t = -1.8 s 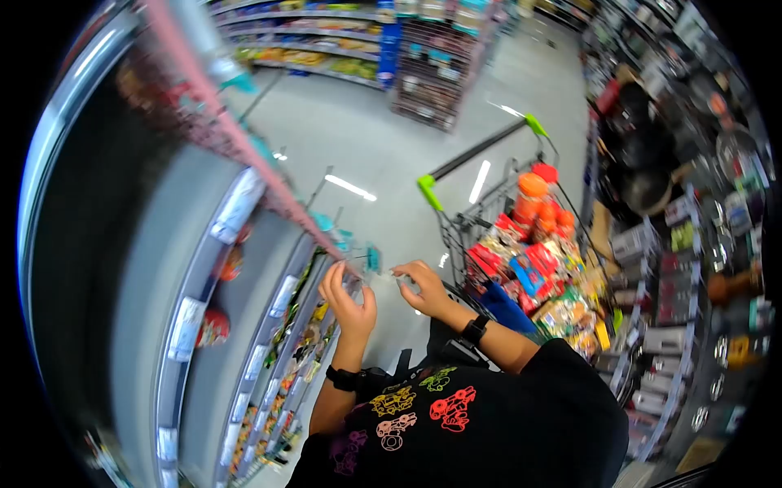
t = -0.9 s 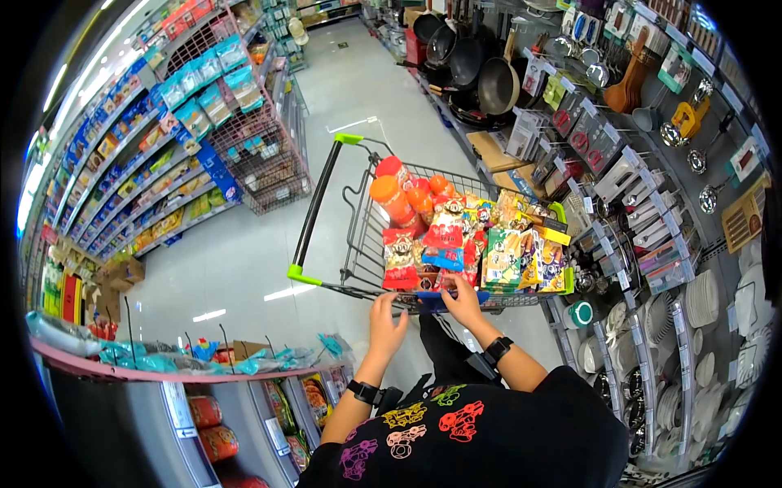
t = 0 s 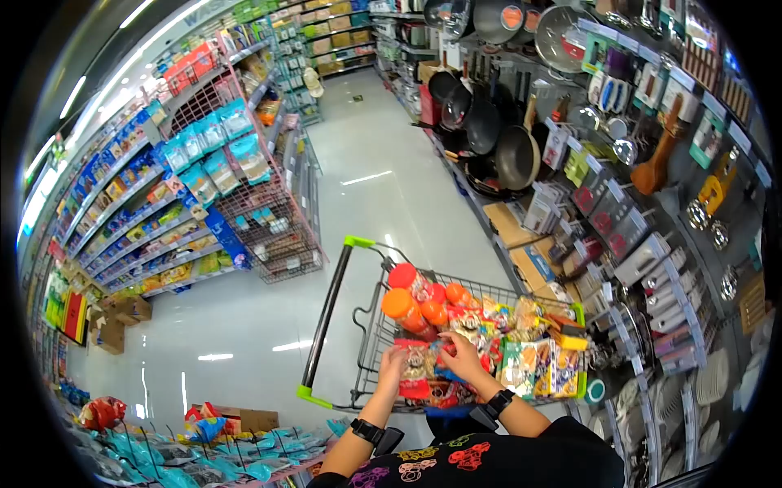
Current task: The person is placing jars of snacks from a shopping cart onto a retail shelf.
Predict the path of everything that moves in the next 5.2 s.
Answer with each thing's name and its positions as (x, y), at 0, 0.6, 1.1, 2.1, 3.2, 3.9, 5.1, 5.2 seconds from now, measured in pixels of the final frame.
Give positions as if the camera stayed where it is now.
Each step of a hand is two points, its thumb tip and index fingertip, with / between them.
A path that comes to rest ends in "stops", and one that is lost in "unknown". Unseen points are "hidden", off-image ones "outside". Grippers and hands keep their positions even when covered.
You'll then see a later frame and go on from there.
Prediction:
orange-lidded snack jar: (407, 312) (399, 311) (405, 310) outside outside outside hidden hidden
left hand: (402, 353)/(400, 345) (389, 312)/(386, 309) (411, 324)/(388, 307) outside outside outside unknown
right hand: (440, 351)/(443, 336) (404, 316)/(409, 286) (405, 317)/(411, 286) outside/(289, 479) outside outside unknown

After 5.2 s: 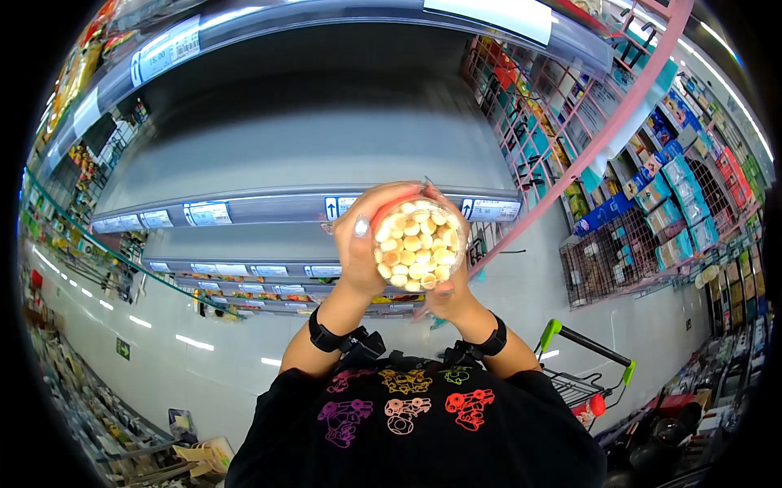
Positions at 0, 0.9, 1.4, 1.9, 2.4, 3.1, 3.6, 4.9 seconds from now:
orange-lidded snack jar: (418, 242) (452, 271) (452, 264) (474, 264) (478, 270) (479, 293) (451, 264) (440, 238)
left hand: (360, 213)/(410, 192) (457, 318)/(446, 222) (484, 298)/(409, 229) (482, 328)/(427, 241) (468, 333)/(436, 249) (448, 297)/(467, 270) (442, 293)/(434, 243) (436, 256)/(424, 221)
right hand: (445, 286)/(437, 195) (522, 284)/(452, 205) (516, 296)/(468, 203) (535, 292)/(481, 208) (537, 300)/(483, 216) (460, 321)/(523, 268) (442, 284)/(466, 259) (437, 232)/(457, 215)

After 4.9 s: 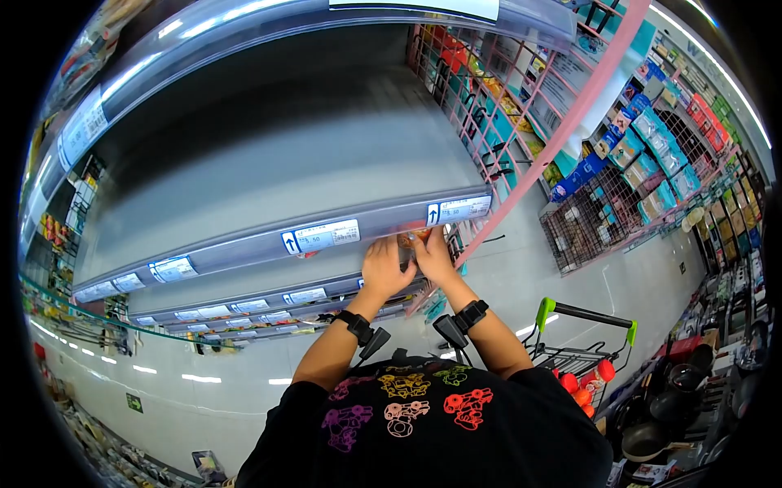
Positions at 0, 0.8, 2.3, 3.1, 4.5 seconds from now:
orange-lidded snack jar: (413, 242) (409, 240) (409, 234) (407, 232) (428, 224)
left hand: (412, 260)/(393, 228) (413, 262)/(394, 230) (406, 259)/(398, 234) (381, 213)/(380, 200) (486, 344)/(502, 328)
right hand: (409, 236)/(427, 214) (409, 237)/(429, 224) (411, 226)/(417, 216) (410, 222)/(417, 205) (513, 346)/(526, 334)

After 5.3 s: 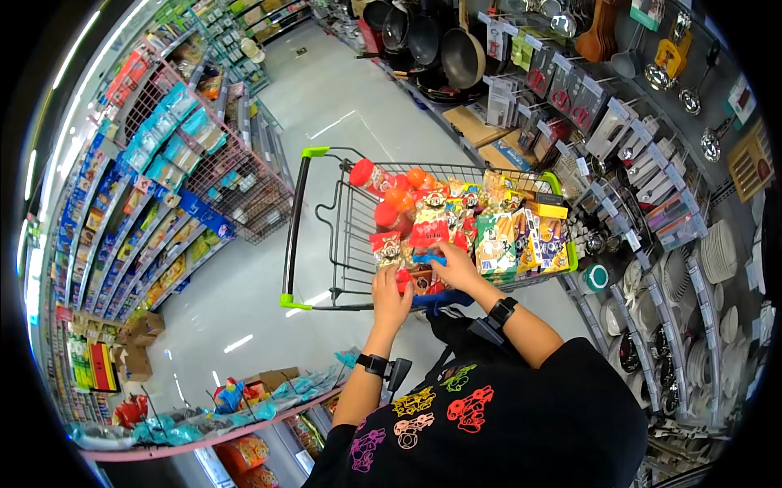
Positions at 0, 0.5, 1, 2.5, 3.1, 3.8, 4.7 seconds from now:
red-lidded snack jar: (371, 178) (371, 178) (370, 181) (318, 319) (277, 479) (278, 458) (276, 459)
left hand: (408, 284)/(397, 266) (359, 231)/(375, 231) (348, 187)/(360, 194) (339, 366)/(272, 352) outside outside outside
right hand: (431, 262)/(432, 249) (396, 211)/(396, 197) (373, 183)/(375, 159) (318, 344)/(308, 304) outside (287, 484)/(248, 471) (279, 483)/(249, 471)

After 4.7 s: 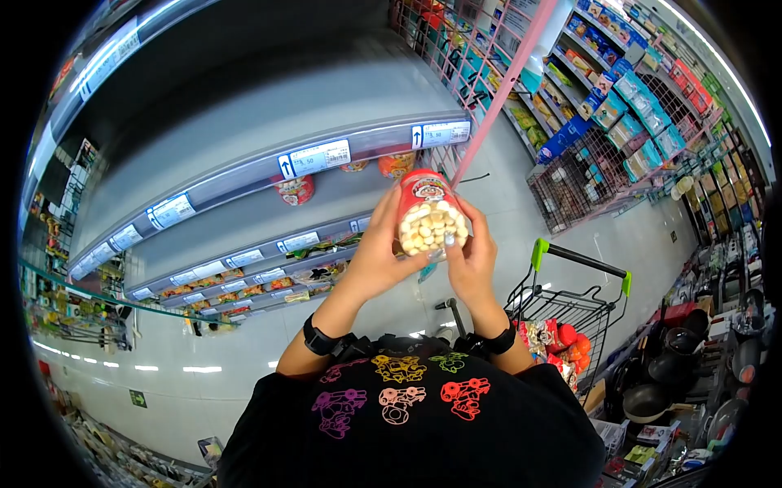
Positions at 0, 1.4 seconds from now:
red-lidded snack jar: (430, 213) (418, 234)
left hand: (429, 252)/(398, 187) (409, 260)/(407, 187)
right hand: (445, 234)/(461, 199) (398, 262)/(459, 225)

